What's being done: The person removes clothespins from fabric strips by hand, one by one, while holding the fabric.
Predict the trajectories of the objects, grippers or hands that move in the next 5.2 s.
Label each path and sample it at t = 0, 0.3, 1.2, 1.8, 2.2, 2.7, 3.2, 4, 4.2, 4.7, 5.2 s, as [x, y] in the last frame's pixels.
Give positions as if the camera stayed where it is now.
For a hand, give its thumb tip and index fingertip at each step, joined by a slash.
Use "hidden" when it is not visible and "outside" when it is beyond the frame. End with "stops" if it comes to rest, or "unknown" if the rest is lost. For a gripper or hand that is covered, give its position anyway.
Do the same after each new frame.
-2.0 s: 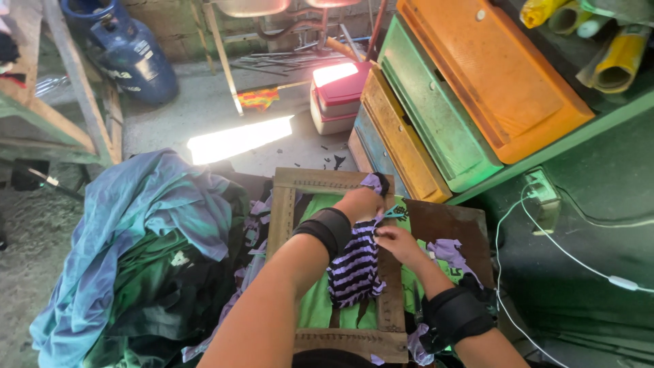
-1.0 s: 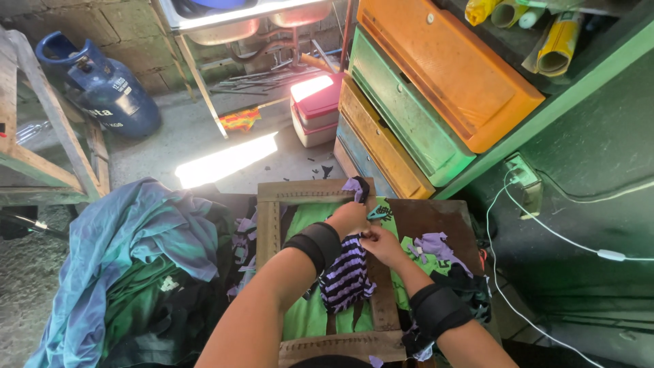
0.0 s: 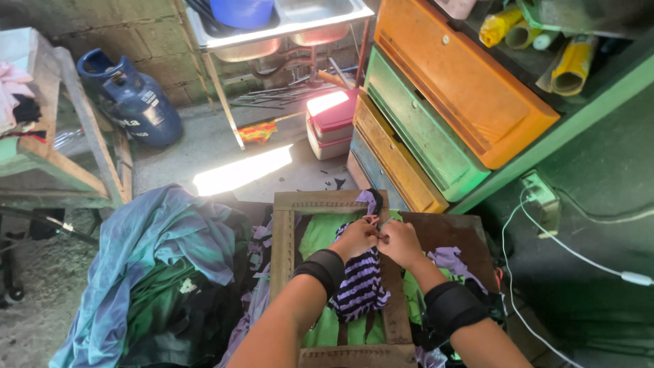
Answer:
left hand: [377, 238]/[378, 235] [376, 242]/[374, 242] [370, 234]/[366, 236] [369, 234]/[368, 234] [366, 231]/[366, 230] [370, 231]/[368, 232] [368, 227]/[368, 229] [366, 226]/[362, 225] [365, 228]/[361, 229] [368, 225]/[367, 226] [365, 228]/[369, 223]
right hand: [378, 240]/[386, 238] [376, 241]/[382, 239] [369, 237]/[370, 234] [371, 236]/[373, 229] [369, 238]/[365, 231] [363, 234]/[375, 234] [362, 236]/[371, 231] [370, 228]/[369, 231] [361, 234]/[364, 227] [367, 229]/[370, 227] [369, 232]/[374, 233]

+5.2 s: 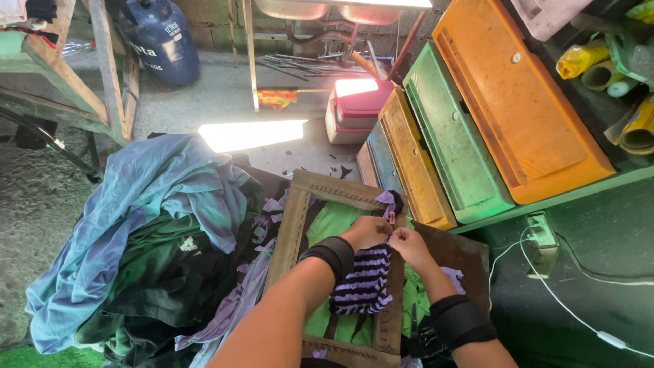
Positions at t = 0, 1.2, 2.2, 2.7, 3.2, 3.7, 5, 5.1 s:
left hand: [387, 235]/[391, 230] [406, 229]/[400, 225] [398, 227]/[399, 227] [392, 238]/[389, 234] [394, 236]/[399, 231] [397, 235]/[397, 233] [392, 226]/[388, 226] [390, 224]/[386, 225]
right hand: [389, 239]/[392, 241] [379, 255]/[379, 238] [380, 257]/[381, 241] [395, 248]/[396, 243] [398, 239]/[404, 237] [400, 233]/[404, 230] [395, 238]/[399, 239] [395, 234]/[397, 231]

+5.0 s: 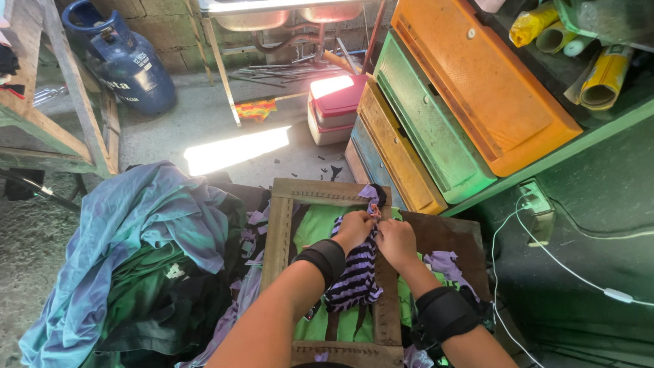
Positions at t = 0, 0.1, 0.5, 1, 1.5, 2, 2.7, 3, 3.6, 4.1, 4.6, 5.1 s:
purple and black striped woven fabric: [355, 273] [353, 273] [356, 273] [353, 268] [354, 263] [353, 269] [353, 263] [353, 265] [360, 259] [373, 270] [370, 322] [385, 328]
pink clothespin: [374, 211] [374, 211] [374, 211] [375, 209] hidden hidden [352, 221] [352, 221] [352, 221] [352, 221] hidden hidden
left hand: [376, 220]/[372, 221] [374, 218]/[370, 219] [375, 223]/[371, 224] [379, 214]/[373, 201] [348, 223]/[343, 208] [386, 213]/[386, 213] [376, 212]/[378, 211] [370, 219]/[371, 210] [383, 201]/[381, 197] [380, 240]/[377, 232] [366, 270]/[369, 265] [377, 308]/[374, 289]
right hand: [379, 232]/[383, 232] [379, 228]/[380, 225] [374, 229]/[382, 234] [371, 230]/[373, 231] [372, 236]/[373, 229] [371, 240]/[373, 236] [372, 235]/[375, 232] [371, 234]/[376, 233] [382, 220]/[381, 218] [392, 244]/[394, 240] [377, 293]/[379, 283] [384, 296]/[389, 289]

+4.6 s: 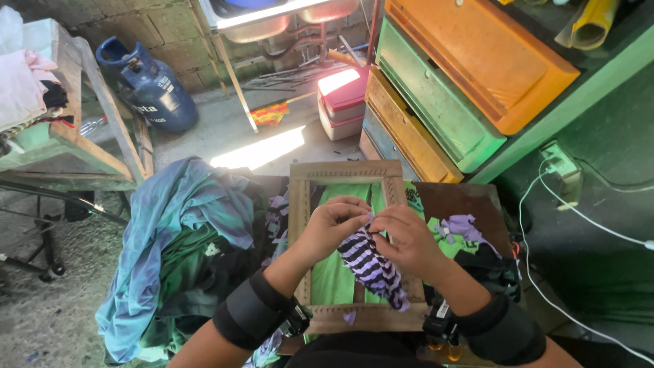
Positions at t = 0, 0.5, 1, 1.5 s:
purple and black striped woven fabric: [371, 265] [382, 265] [367, 287] [394, 279]
left hand: [363, 222]/[366, 218] [373, 248]/[369, 232] [365, 242]/[370, 236] [372, 246]/[374, 242]
right hand: [374, 238]/[374, 228] [380, 239]/[383, 232] [378, 246]/[383, 240] [383, 237]/[384, 231]

